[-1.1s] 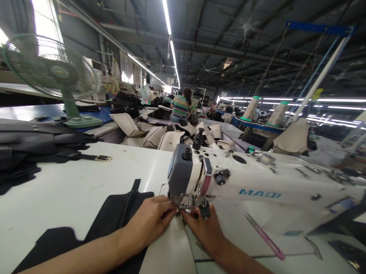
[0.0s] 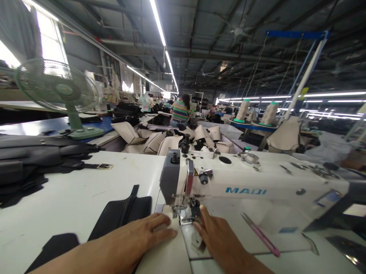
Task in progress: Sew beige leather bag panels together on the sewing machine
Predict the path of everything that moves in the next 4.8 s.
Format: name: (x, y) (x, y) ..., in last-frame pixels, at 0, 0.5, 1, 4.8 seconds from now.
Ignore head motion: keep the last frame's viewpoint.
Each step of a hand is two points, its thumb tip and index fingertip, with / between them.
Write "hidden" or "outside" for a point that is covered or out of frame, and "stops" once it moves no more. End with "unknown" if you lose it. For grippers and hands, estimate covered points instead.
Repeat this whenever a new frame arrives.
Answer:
beige leather bag panel assembly with metal clasp: (166, 253) (168, 247) (167, 246) (14, 249)
left hand: (138, 248)/(177, 232) (156, 246)/(177, 231) (157, 245)/(174, 233) outside/(160, 265)
right hand: (200, 223)/(196, 221) (188, 227)/(185, 231) (199, 200)/(196, 220) outside

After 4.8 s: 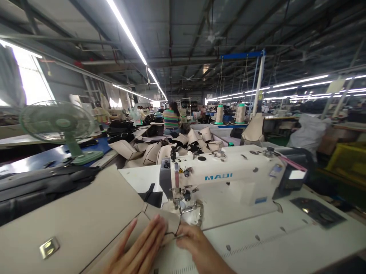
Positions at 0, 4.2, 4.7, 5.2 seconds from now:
beige leather bag panel assembly with metal clasp: (86, 228) (105, 227) (105, 222) (101, 215)
right hand: (179, 245)/(169, 239) (179, 225)/(175, 222) (177, 222)/(173, 220) (186, 214)/(180, 218)

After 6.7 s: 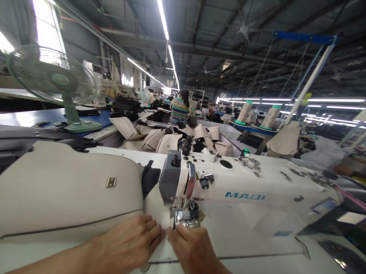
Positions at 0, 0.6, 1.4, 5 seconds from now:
beige leather bag panel assembly with metal clasp: (83, 198) (89, 192) (95, 187) (24, 254)
black fabric panel with zipper: (150, 177) (150, 177) (150, 177) (132, 266)
left hand: (157, 242)/(164, 238) (159, 231)/(162, 231) (161, 222)/(163, 225) (95, 211)/(114, 208)
right hand: (171, 235)/(170, 239) (175, 229)/(170, 227) (179, 229)/(176, 232) (123, 263)/(115, 257)

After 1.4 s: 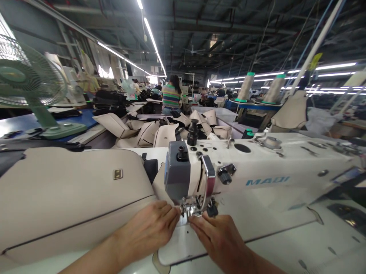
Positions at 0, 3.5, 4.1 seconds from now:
beige leather bag panel assembly with metal clasp: (86, 199) outside outside
black fabric panel with zipper: (150, 167) (147, 255) (170, 233)
left hand: (173, 220)/(176, 222) (88, 233)/(113, 222) (138, 232)/(160, 225)
right hand: (195, 225)/(191, 227) outside/(127, 272) outside

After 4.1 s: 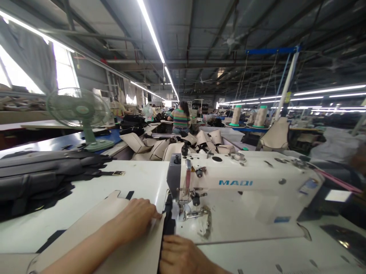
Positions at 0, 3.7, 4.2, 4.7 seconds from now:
beige leather bag panel assembly with metal clasp: (103, 240) hidden hidden (119, 223)
black fabric panel with zipper: (168, 228) hidden hidden (179, 232)

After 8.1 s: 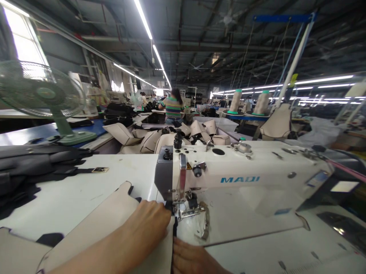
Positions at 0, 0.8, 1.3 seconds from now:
black fabric panel with zipper: (174, 234) (175, 248) (175, 250)

